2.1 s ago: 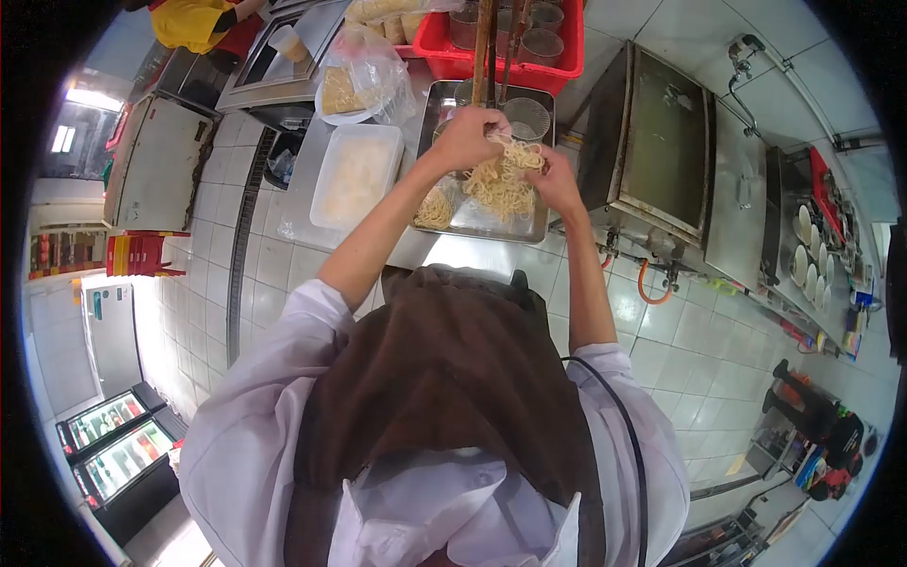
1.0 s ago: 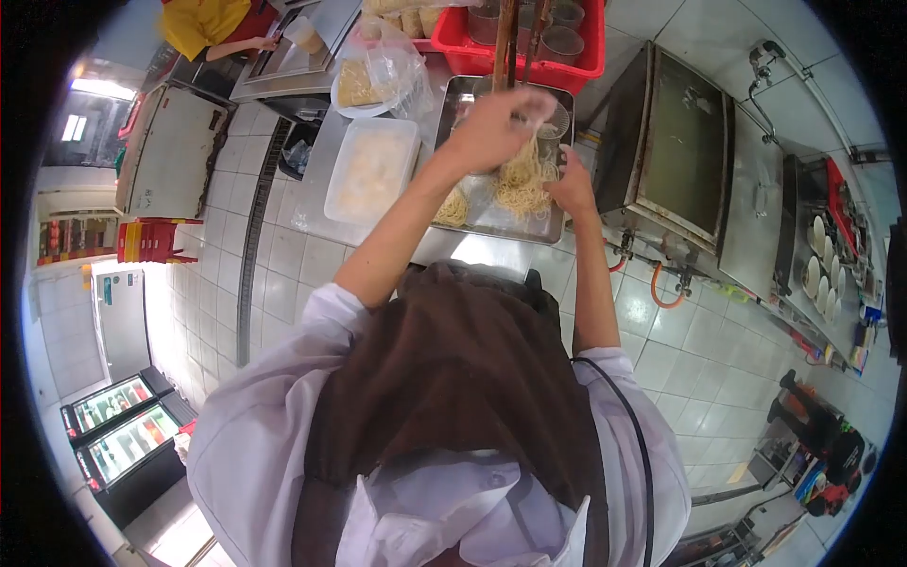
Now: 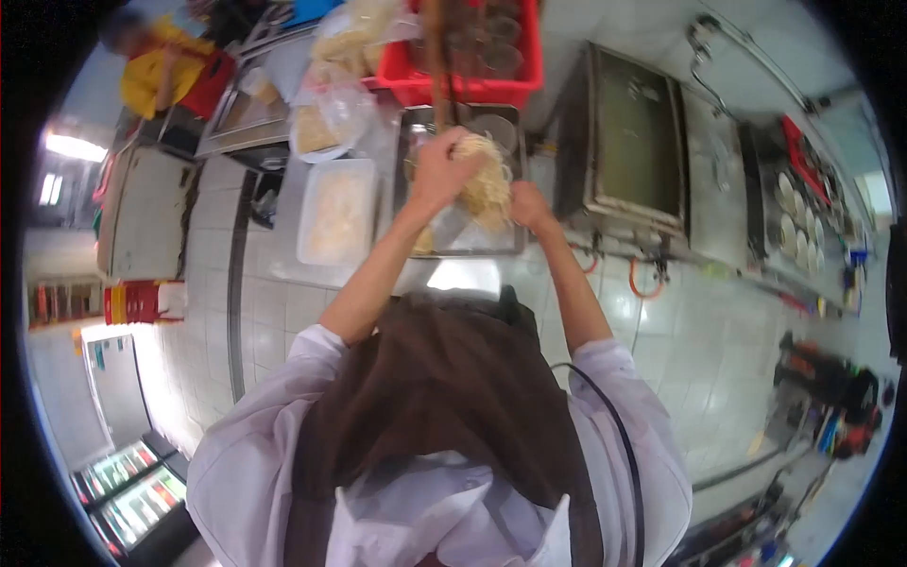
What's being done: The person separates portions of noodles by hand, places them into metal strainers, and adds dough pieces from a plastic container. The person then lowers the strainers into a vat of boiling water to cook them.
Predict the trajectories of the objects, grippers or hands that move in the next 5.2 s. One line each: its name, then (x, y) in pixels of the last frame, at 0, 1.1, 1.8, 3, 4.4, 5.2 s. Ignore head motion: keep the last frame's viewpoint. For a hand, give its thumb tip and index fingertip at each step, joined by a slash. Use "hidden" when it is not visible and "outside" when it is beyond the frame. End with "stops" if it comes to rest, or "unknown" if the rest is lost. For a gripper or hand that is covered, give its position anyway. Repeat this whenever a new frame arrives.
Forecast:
loose bunch of yellow noodles: (483, 184) (476, 219) (488, 201) (477, 180) (468, 213) (473, 195)
left hand: (485, 160)/(475, 149) (482, 177)/(492, 160) (500, 199)/(487, 178) (492, 123)/(502, 102) (464, 190)/(458, 169) outside
right hand: (499, 203)/(504, 196) (507, 187)/(504, 175) (488, 179)/(487, 174) (495, 196)/(499, 176) (495, 166)/(489, 159) (501, 182)/(501, 173)

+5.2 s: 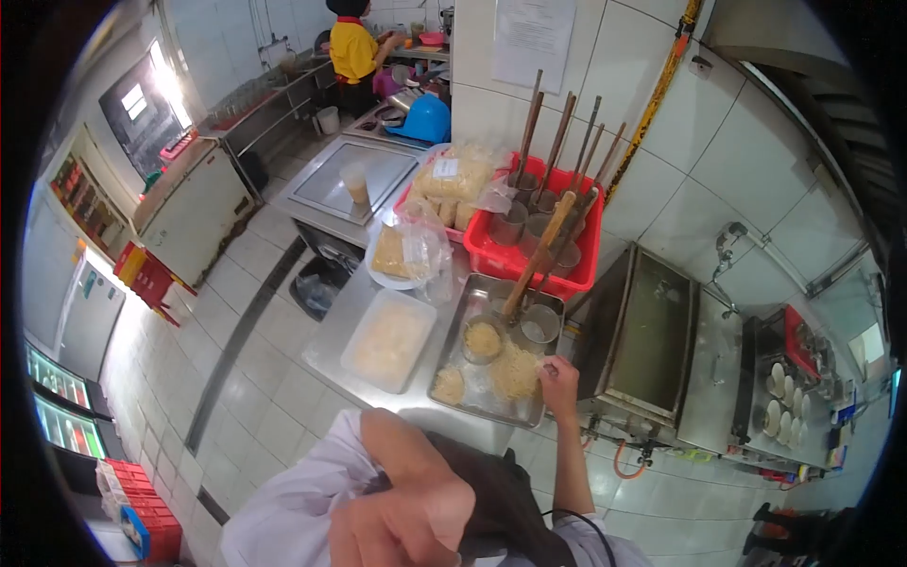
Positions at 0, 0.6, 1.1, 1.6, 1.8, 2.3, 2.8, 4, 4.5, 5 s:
loose bunch of yellow noodles: (516, 373) (511, 375) (513, 374) (514, 376) (515, 377) (527, 380) (517, 376) (537, 330) stops
left hand: outside outside outside outside outside (531, 364)/(532, 357) (531, 344)/(536, 330) (523, 347)/(532, 325) (465, 389)/(473, 384) (453, 392)/(460, 370)
right hand: (541, 368)/(543, 361) (542, 373)/(543, 368) (542, 372)/(543, 367) (542, 364)/(544, 360) (540, 365)/(540, 359) (553, 344)/(554, 338) (531, 369)/(537, 360) (544, 323)/(550, 316) (542, 316)/(542, 292) (538, 329)/(534, 320)

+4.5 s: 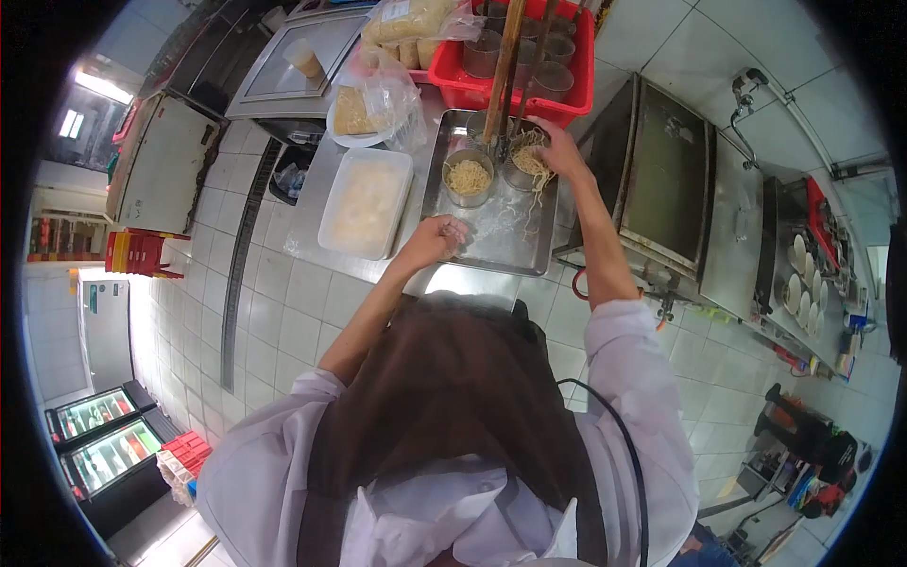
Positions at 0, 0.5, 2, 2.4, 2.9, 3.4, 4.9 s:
nest of yellow noodles: (451, 234) (447, 236) hidden hidden (450, 237) (451, 236) (477, 224)
left hand: (455, 239)/(463, 233) (444, 246)/(447, 219) (450, 251)/(450, 224) (451, 253)/(453, 225) (448, 248)/(455, 223) (447, 246)/(454, 221) (472, 225)/(475, 215)
right hand: (535, 145)/(531, 118) (532, 160)/(526, 151) (530, 141)/(532, 134) (531, 161)/(534, 157) (536, 187)/(545, 180) (538, 180)/(540, 176) (493, 235)/(492, 215)

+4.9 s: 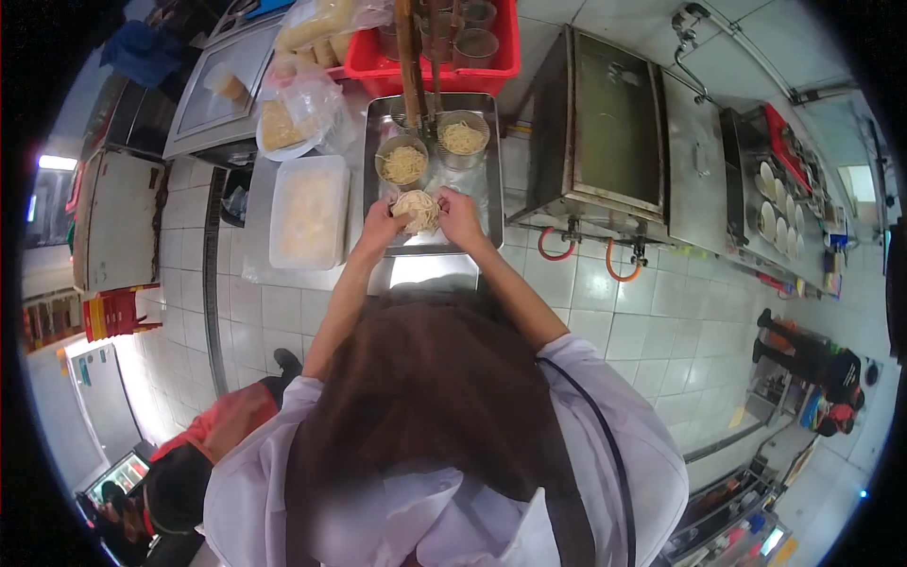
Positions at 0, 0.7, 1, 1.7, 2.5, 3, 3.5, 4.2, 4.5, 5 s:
nest of yellow noodles: (417, 213) (428, 215) (433, 214) (440, 233) (434, 210) (431, 205) (432, 219) (452, 228) (439, 216) (445, 201)
left hand: (415, 213)/(416, 202) (431, 224)/(427, 187) (432, 223)/(431, 200) (435, 216)/(422, 206) (396, 221)/(396, 196) (409, 221)/(410, 208) (415, 207)/(419, 190) (443, 232)/(435, 214) (440, 212)/(442, 200) (449, 218)/(446, 202)
right hand: (440, 217)/(436, 197) (437, 221)/(434, 202) (451, 210)/(447, 198) (451, 207)/(442, 194) (453, 173)/(445, 167) (453, 129)/(431, 119) (448, 217)/(448, 210) (447, 216)/(451, 204) (446, 222)/(448, 213) (456, 196)/(459, 185)

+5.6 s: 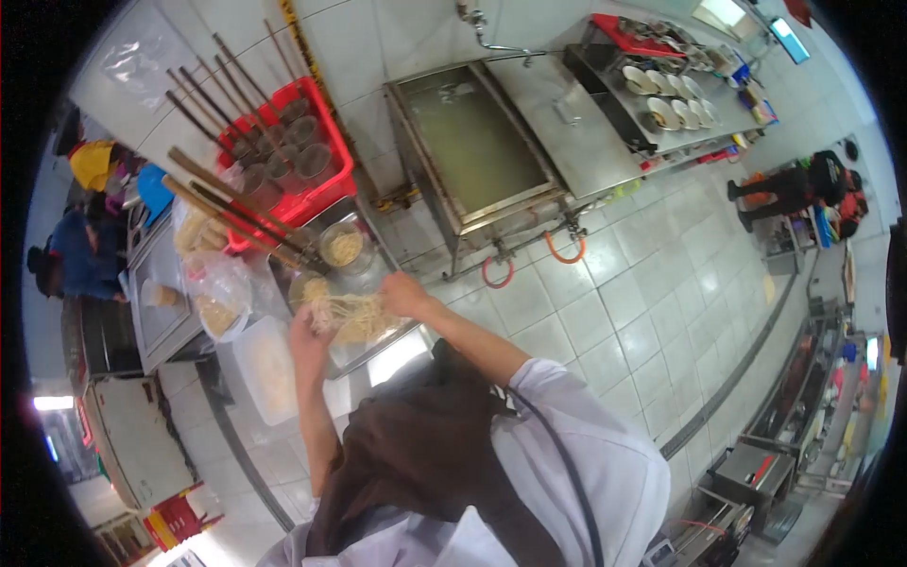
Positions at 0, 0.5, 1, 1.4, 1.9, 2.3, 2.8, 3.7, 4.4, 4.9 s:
nest of yellow noodles: (354, 318) (323, 293) (359, 328) (331, 319) (325, 314) (334, 313) (356, 324) (362, 326) (353, 324) (365, 323)
left hand: (331, 327)/(326, 304) (372, 323)/(363, 307) (351, 319)/(347, 305) (317, 324)/(303, 296) (295, 311)/(290, 286) (285, 319)/(280, 296) (348, 337)/(337, 326) (363, 326)/(347, 312) (350, 329)/(340, 308) (342, 339)/(335, 318)
right hand: (388, 302)/(389, 296) (330, 303)/(342, 299) (352, 318)/(342, 310) (366, 322)/(369, 314) (340, 314)/(335, 308) (372, 285)/(366, 280) (338, 317)/(340, 295) (367, 323)/(360, 305) (355, 323)/(343, 307) (374, 294)/(369, 289)

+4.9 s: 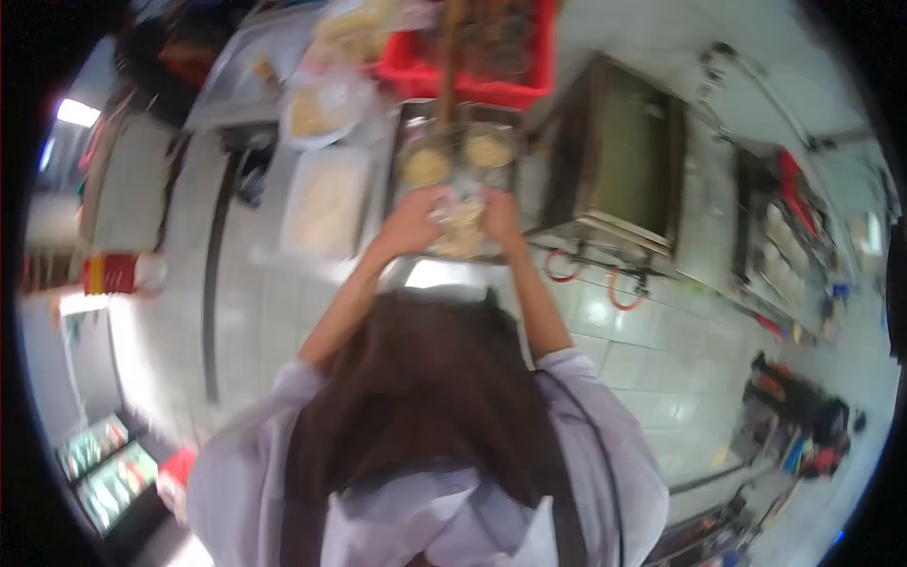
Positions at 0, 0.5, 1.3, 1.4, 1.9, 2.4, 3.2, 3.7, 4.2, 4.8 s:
nest of yellow noodles: (461, 227) (473, 230) (462, 215) (463, 217) (475, 238) (450, 226) (458, 230) (457, 216) (461, 218) (438, 224)
left hand: (442, 226)/(451, 204) (451, 229)/(467, 207) (459, 204)/(479, 178) (474, 206)/(491, 182) (451, 222)/(456, 204) (458, 218)/(458, 212) (458, 206)/(461, 210) (442, 201)/(447, 209) (456, 205)/(458, 199) (422, 240)/(424, 220)
right hand: (478, 207)/(477, 199) (480, 189)/(481, 191) (476, 220)/(478, 213) (475, 222)/(481, 213) (485, 196)/(485, 193) (460, 236)/(465, 209) (465, 221)/(465, 209) (489, 208)/(491, 203) (470, 221)/(467, 204) (463, 222)/(456, 200)

